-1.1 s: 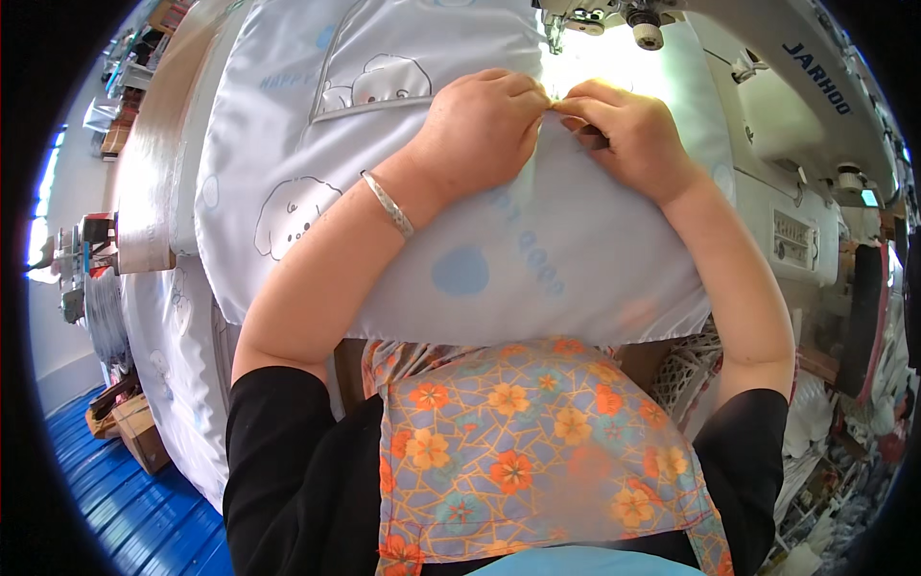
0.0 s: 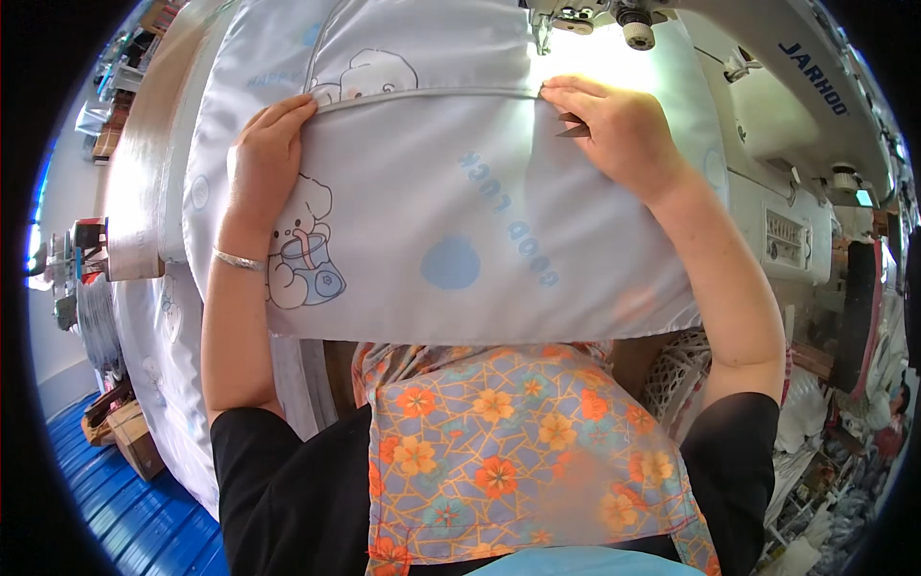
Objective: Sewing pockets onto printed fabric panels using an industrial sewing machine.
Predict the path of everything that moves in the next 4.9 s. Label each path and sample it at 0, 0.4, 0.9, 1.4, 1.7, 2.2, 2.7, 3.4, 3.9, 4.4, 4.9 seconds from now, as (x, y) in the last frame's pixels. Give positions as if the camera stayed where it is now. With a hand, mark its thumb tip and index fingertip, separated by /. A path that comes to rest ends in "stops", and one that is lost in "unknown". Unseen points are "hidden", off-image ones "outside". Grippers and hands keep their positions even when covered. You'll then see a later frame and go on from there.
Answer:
printed fabric panel with pocket: (439, 122) (448, 89) (447, 84) (413, 94) (403, 99) (398, 77) (377, 73) (337, 29) outside hidden hidden
printed fabric panel without pocket: (161, 367) (161, 367) (161, 367) (161, 367) (161, 367) (161, 367) (161, 367) (161, 367) (161, 367) (161, 367) (174, 431)
small dark thread snips: (578, 130) (580, 105) (605, 94) (443, 93) (343, 66) (637, 124) (715, 169) (677, 90) (690, 99) hidden hidden
left hand: (292, 125)/(313, 101) (298, 98)/(319, 78) (302, 89)/(320, 70) (295, 91)/(298, 71) (306, 79)/(304, 80) (313, 197)/(314, 157) (266, 244)/(286, 234) (303, 172)/(321, 169) (383, 51)/(387, 39) (379, 180)/(384, 150) (192, 332)/(189, 336)
right hand: (574, 116)/(549, 92) (579, 97)/(555, 71) (604, 90)/(582, 68) (446, 105)/(420, 73) (340, 76)/(349, 59) (615, 126)/(625, 100) (693, 168)/(698, 144) (658, 90)/(653, 81) (674, 86)/(667, 76) (674, 94)/(664, 82) (676, 86)/(664, 74)

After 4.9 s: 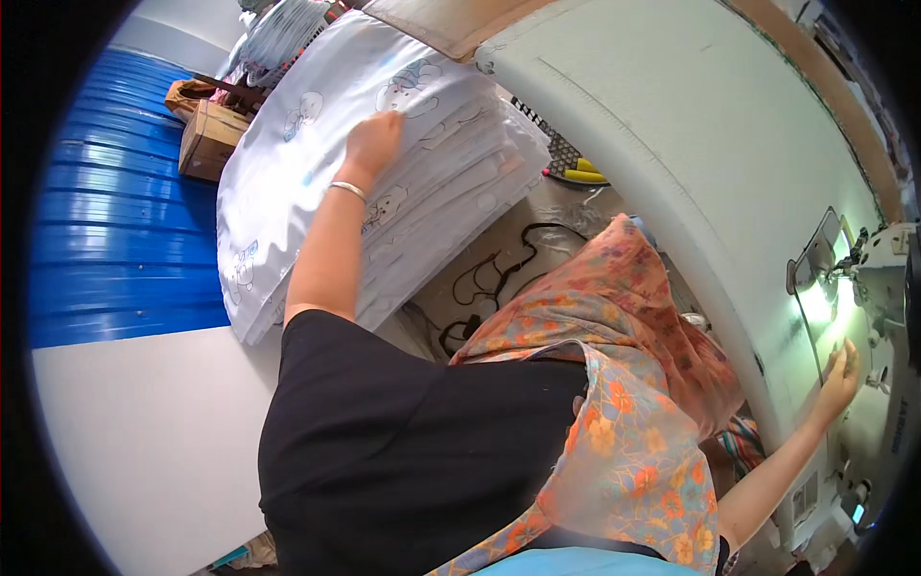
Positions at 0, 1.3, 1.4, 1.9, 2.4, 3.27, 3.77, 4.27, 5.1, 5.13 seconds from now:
printed fabric panel without pocket: (295, 166) (707, 157) (780, 203) (789, 302) (783, 304) (800, 288) (807, 291) (792, 334) (779, 484) (776, 486)
small dark thread snips: hidden hidden (664, 263) (765, 418) (767, 473) hidden hidden hidden hidden hidden
left hand: (399, 122)/(389, 121) (794, 184)/(805, 180) (795, 198)/(807, 194) (787, 269)/(806, 250) (579, 24)/(560, 9) (554, 60)/(548, 48) (555, 56)/(548, 44) (541, 43)/(536, 33) (739, 352)/(783, 339) (735, 354)/(780, 342)
right hand: (843, 353)/(844, 339) (691, 312)/(701, 267) (687, 289)/(690, 249) (765, 424)/(772, 396) (774, 464)/(785, 448) (763, 475)/(770, 464) (768, 473)/(774, 461) (765, 471)/(775, 457) (694, 504)/(691, 503) (695, 516)/(693, 514)

